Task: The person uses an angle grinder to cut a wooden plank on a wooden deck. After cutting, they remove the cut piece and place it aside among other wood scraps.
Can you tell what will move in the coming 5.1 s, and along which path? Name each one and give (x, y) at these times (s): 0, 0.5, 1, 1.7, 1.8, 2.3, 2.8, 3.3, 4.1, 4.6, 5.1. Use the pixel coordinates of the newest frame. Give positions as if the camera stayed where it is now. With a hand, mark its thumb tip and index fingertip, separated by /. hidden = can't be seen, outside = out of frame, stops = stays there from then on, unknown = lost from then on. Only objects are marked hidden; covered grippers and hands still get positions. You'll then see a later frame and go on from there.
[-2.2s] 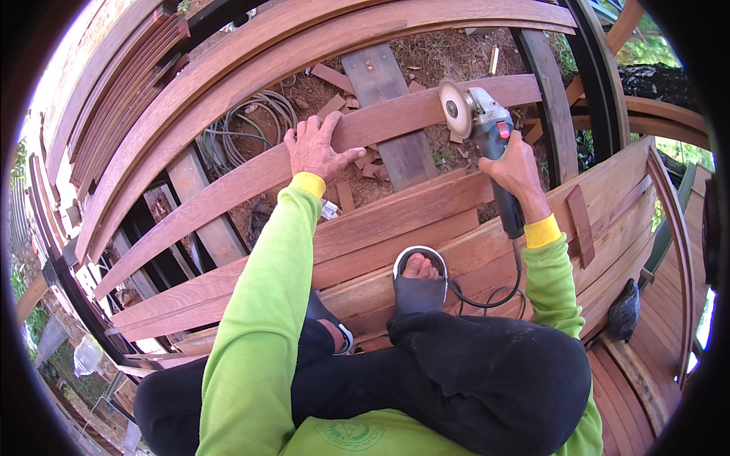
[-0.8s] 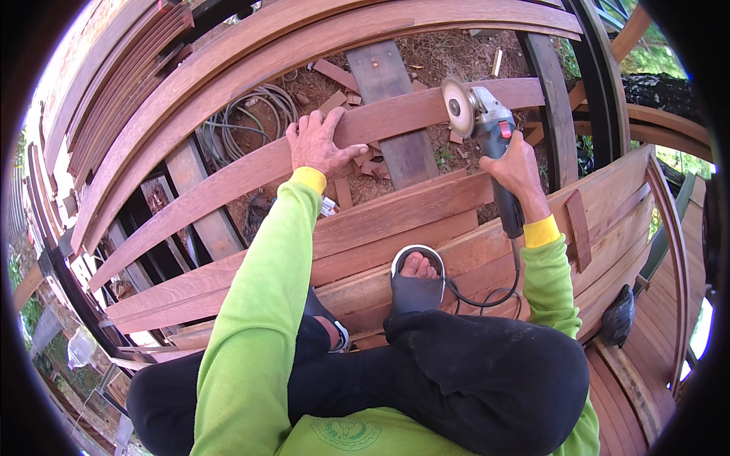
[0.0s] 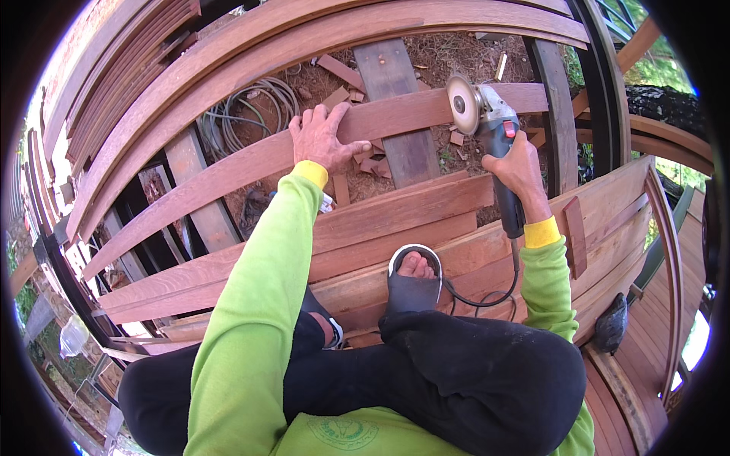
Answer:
angle grinder: (500, 140) (499, 139) (499, 139) (498, 138) (499, 139) (535, 159) (532, 178) (499, 180) (496, 168) (506, 184) (514, 188)
long reddish wooden plank: (266, 157) (266, 156) (267, 157) (267, 157) (267, 157) (260, 161) (329, 141) stops
right hand: (490, 157)/(512, 142) (490, 155)/(512, 140) (491, 155)/(512, 141) (490, 155)/(511, 141) (490, 156)/(510, 142) (522, 166)/(541, 159) (520, 181)/(528, 168) (531, 178)/(492, 170) (495, 195)/(481, 176) (493, 209)/(484, 199) (500, 212)/(488, 201)

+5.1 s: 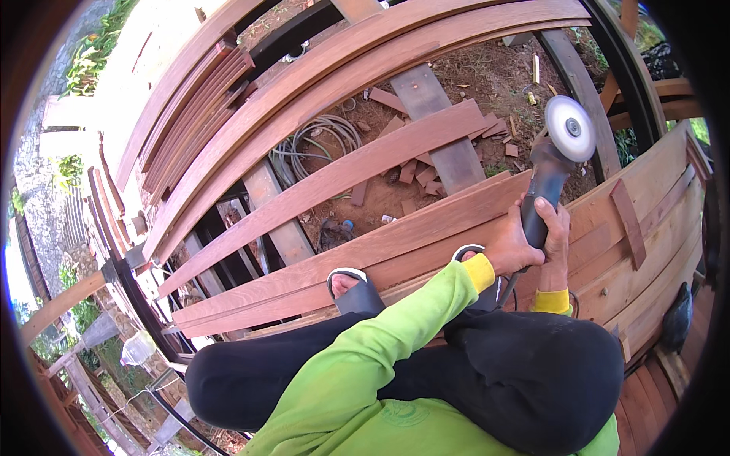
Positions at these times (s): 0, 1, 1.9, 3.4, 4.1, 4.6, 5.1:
angle grinder: (549, 177) (595, 201) (625, 264) (612, 303) (617, 297) stops
left hand: (542, 257)/(520, 200) (528, 250)/(514, 235) (497, 216)/(490, 216) (482, 196)/(476, 196) (443, 180)/(440, 186) (423, 197)/(414, 199) (442, 197)/(432, 205)
right hand: (538, 200)/(529, 194) (555, 214)/(553, 210) (600, 265)/(595, 264) (607, 302)/(602, 309) (572, 216)/(578, 206) (530, 176)/(528, 180) (542, 171)/(539, 171)

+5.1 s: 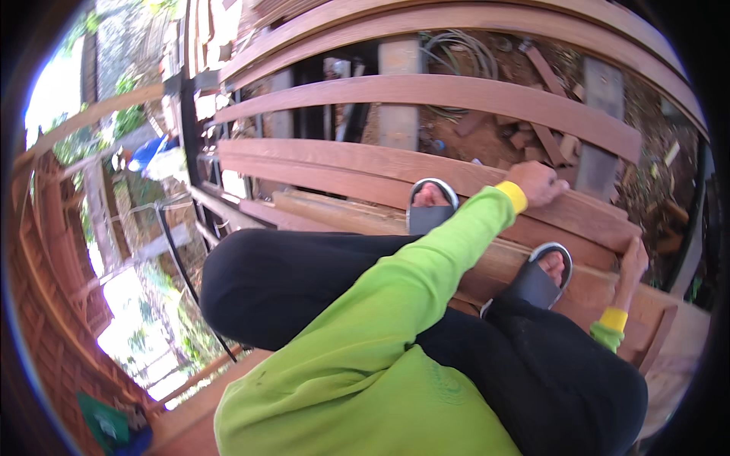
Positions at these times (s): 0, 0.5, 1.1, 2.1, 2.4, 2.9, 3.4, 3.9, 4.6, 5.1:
long reddish wooden plank: (405, 165) (405, 165) (405, 165) (430, 163) (427, 162) (409, 147) (406, 144) (408, 85) (412, 81) (454, 97)
left hand: (565, 188)/(549, 187) (546, 217)/(539, 179) (541, 213)/(538, 173) (528, 212)/(527, 167) (532, 209)/(528, 169) (506, 201)/(497, 159) (499, 195)/(501, 154) (486, 136)/(494, 95) (484, 119)/(490, 80) (449, 112)/(450, 78)
right hand: (636, 239)/(632, 237) (631, 219)/(636, 219) (636, 218)/(633, 216) (625, 244)/(627, 241) (611, 223)/(626, 198) (594, 225)/(603, 185) (588, 220)/(604, 178) (583, 166)/(602, 121) (584, 140)/(594, 99) (570, 141)/(578, 101)

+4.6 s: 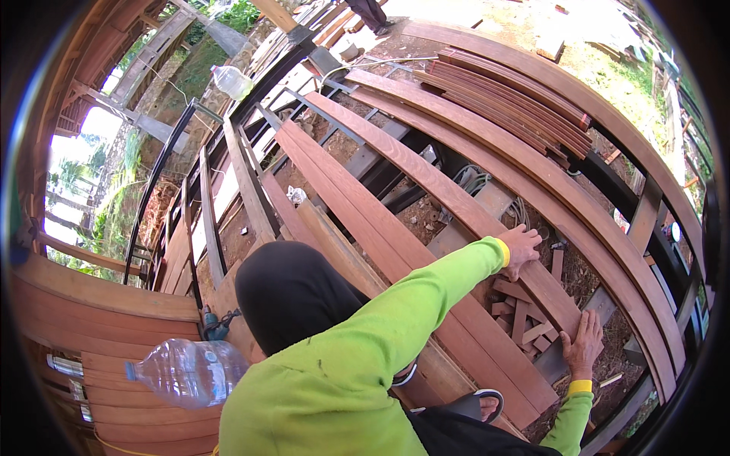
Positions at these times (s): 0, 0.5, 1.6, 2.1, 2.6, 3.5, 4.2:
long reddish wooden plank: (469, 211) (497, 250) (514, 262) (515, 263) (514, 263) (508, 263) (483, 231)
left hand: (510, 280)/(533, 258) (489, 257)/(508, 237) (505, 274)/(525, 251) (505, 271)/(525, 252) (502, 270)/(523, 251) (502, 275)/(524, 256) (510, 285)/(529, 264)

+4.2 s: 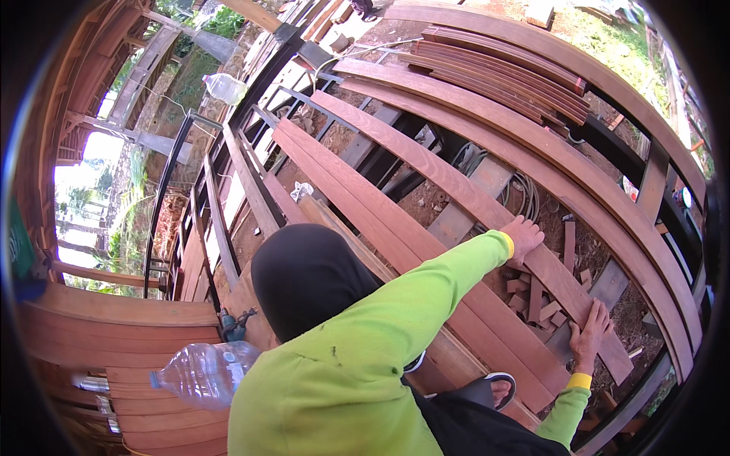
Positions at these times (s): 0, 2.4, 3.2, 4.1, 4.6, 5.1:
long reddish wooden plank: (416, 237) (481, 199) (483, 196) (530, 247) (528, 244) (525, 243)
left hand: (516, 263)/(534, 240) (515, 261)/(538, 240) (515, 252)/(537, 230) (501, 251)/(529, 222) (496, 249)/(523, 218) (498, 248)/(524, 218)
right hand: (575, 326)/(599, 299) (589, 350)/(613, 318) (590, 337)/(613, 302) (581, 327)/(604, 305) (572, 320)/(597, 300) (572, 323)/(596, 301)

